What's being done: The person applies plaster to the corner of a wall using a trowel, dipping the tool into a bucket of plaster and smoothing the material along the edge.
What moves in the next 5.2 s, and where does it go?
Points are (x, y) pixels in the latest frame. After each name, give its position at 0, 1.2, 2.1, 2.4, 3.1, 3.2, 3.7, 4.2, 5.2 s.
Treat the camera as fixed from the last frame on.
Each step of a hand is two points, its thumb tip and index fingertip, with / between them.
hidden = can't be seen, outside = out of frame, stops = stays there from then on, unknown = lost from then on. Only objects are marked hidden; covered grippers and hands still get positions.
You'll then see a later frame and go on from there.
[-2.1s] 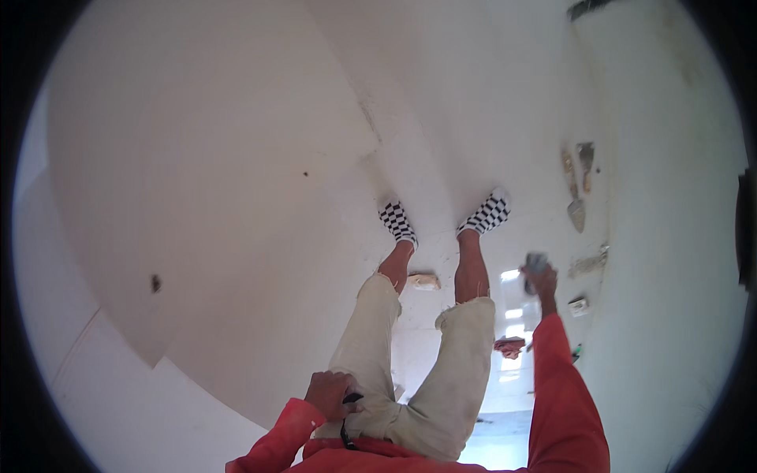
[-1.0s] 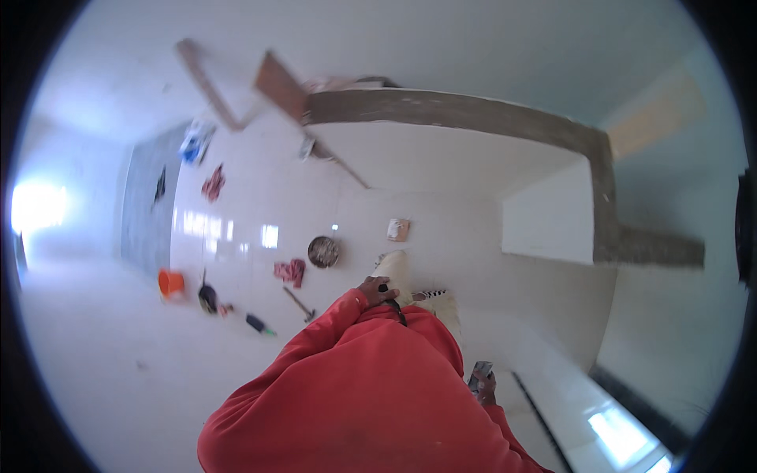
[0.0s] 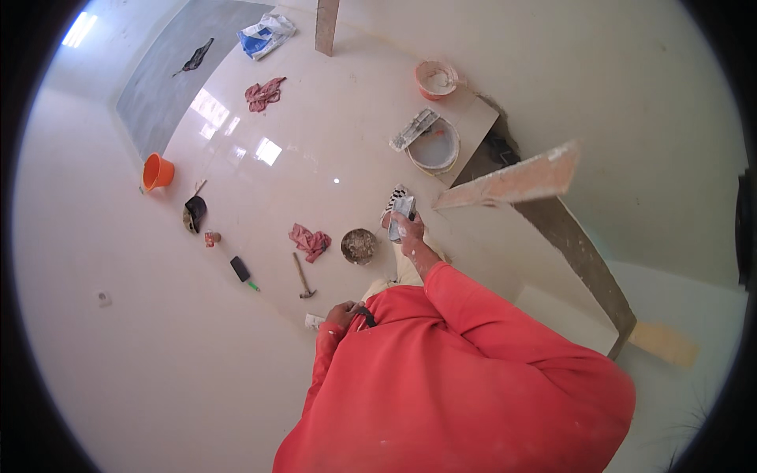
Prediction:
dark grey sponge block: (401, 216) (436, 163) (411, 175) (418, 174) (436, 152) (442, 149) (437, 153) (440, 148) (334, 340)
red plaster bucket with a wooden-handled tool: (436, 79) (436, 79) (436, 79) (440, 78) (404, 63) (390, 60) (345, 49) (341, 44) (390, 148)
left hand: (363, 303)/(360, 309) (285, 120)/(281, 117) (430, 56)/(440, 48) (434, 72)/(431, 67) (396, 50)/(384, 44) (380, 47)/(367, 43) (336, 29)/(325, 30) (340, 33)/(328, 35) (396, 121)/(385, 117)
right hand: (393, 211)/(400, 207) (434, 152)/(445, 162) (411, 166)/(418, 173) (417, 163)/(422, 173) (429, 146)/(442, 155) (437, 143)/(448, 153) (434, 149)/(445, 159) (449, 150)/(448, 155) (327, 357)/(343, 350)

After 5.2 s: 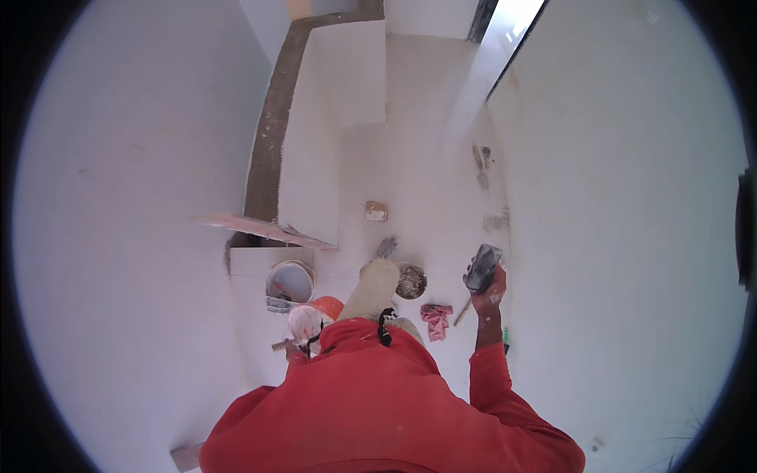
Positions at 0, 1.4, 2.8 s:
dark grey sponge block: (483, 268) (535, 103) (528, 104)
red plaster bucket with a wooden-handled tool: (313, 322) (389, 169) (401, 149)
left hand: (291, 331)/(294, 340) (366, 172)/(368, 183) (502, 144)/(503, 160)
right hand: (500, 264)/(486, 255) (538, 94)/(529, 99) (531, 108)/(524, 106)

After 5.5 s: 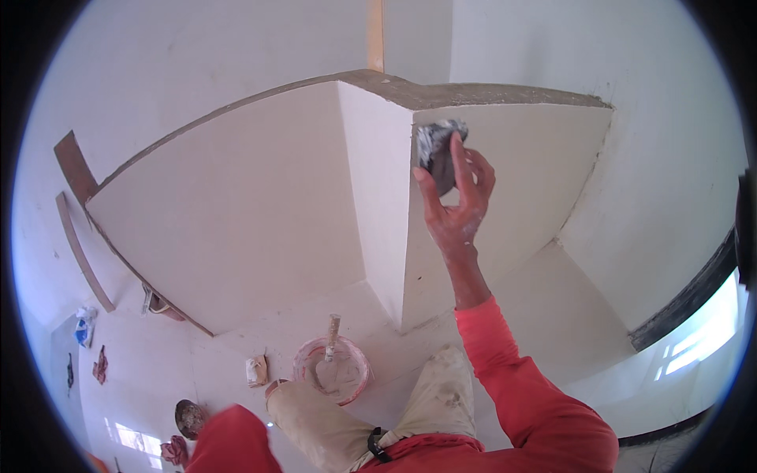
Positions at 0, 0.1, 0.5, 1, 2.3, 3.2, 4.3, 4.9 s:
dark grey sponge block: (440, 154) (428, 141) (469, 202) (428, 231) (422, 134) (405, 355) (388, 156) (341, 337)
right hand: (423, 173)/(455, 140) (409, 160)/(438, 126) (458, 215)/(480, 187) (441, 239)/(429, 221) (434, 167)/(434, 131) (422, 356)/(405, 359) (446, 402)/(468, 380) (480, 425)/(468, 436)

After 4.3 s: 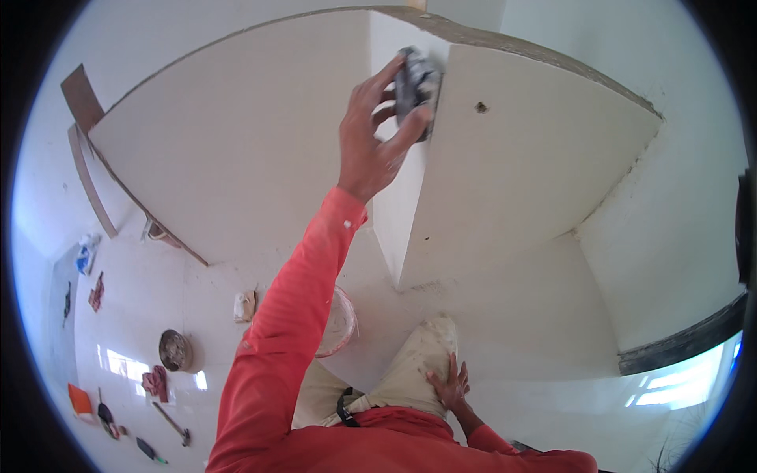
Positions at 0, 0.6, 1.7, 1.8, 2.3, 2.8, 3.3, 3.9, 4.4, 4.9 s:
dark grey sponge block: (418, 92) (332, 284) (283, 327) (299, 314) (340, 337) (335, 305) (492, 159) (496, 137) (489, 127) (493, 128)
left hand: (422, 119)/(397, 72) (339, 293)/(318, 265) (275, 343)/(269, 300) (284, 344)/(259, 311) (318, 401)/(270, 386) (310, 399)/(263, 384) (273, 351)/(239, 344) (266, 347)/(241, 340) stops
right hand: (426, 375)/(454, 356) (453, 407)/(439, 414) (287, 299)/(279, 318) (296, 299)/(296, 313) (325, 334)/(340, 332) (338, 296)/(333, 300) (488, 182)/(505, 152) (487, 159)/(499, 126) (485, 154)/(496, 121) (487, 154)/(495, 121)

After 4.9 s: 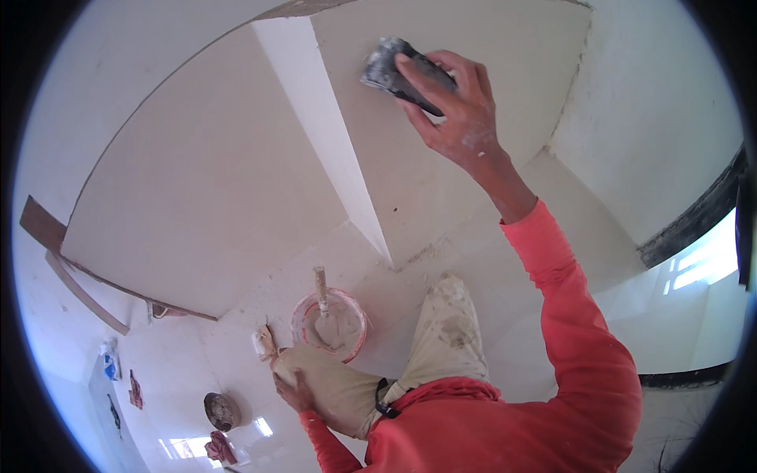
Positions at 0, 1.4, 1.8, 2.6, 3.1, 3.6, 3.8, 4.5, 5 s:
dark grey sponge block: (406, 74) (394, 153) (382, 147) (353, 63) (357, 30) (365, 79) (355, 100) (365, 43) (367, 38)
right hand: (413, 103)/(402, 67) (418, 157)/(395, 128) (406, 150)/(387, 128) (337, 93)/(388, 51) (379, 57)/(361, 4) (397, 99)/(364, 61) (395, 114)/(360, 83) (341, 70)/(399, 21) (374, 59)/(392, 6)

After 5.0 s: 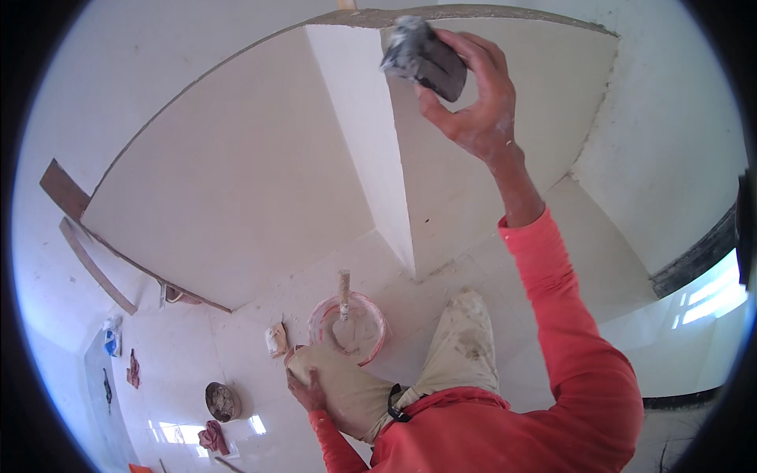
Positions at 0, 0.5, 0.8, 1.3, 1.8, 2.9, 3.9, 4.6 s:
dark grey sponge block: (423, 59) (429, 197) (408, 104) (417, 172) (432, 251) (365, 132) (378, 141) (370, 157)
left hand: (312, 370)/(286, 370) (315, 368)/(287, 367) (311, 371)/(285, 370) (310, 371)/(284, 371) (310, 371)/(285, 371) (380, 151)/(338, 119) (390, 148)/(368, 129) (384, 165)/(366, 146)
right hand: (427, 80)/(448, 34) (446, 202)/(426, 180) (424, 137)/(409, 99) (434, 183)/(424, 160) (441, 256)/(426, 241) (461, 336)/(476, 316) (465, 336)/(477, 317) (467, 336)/(478, 318)

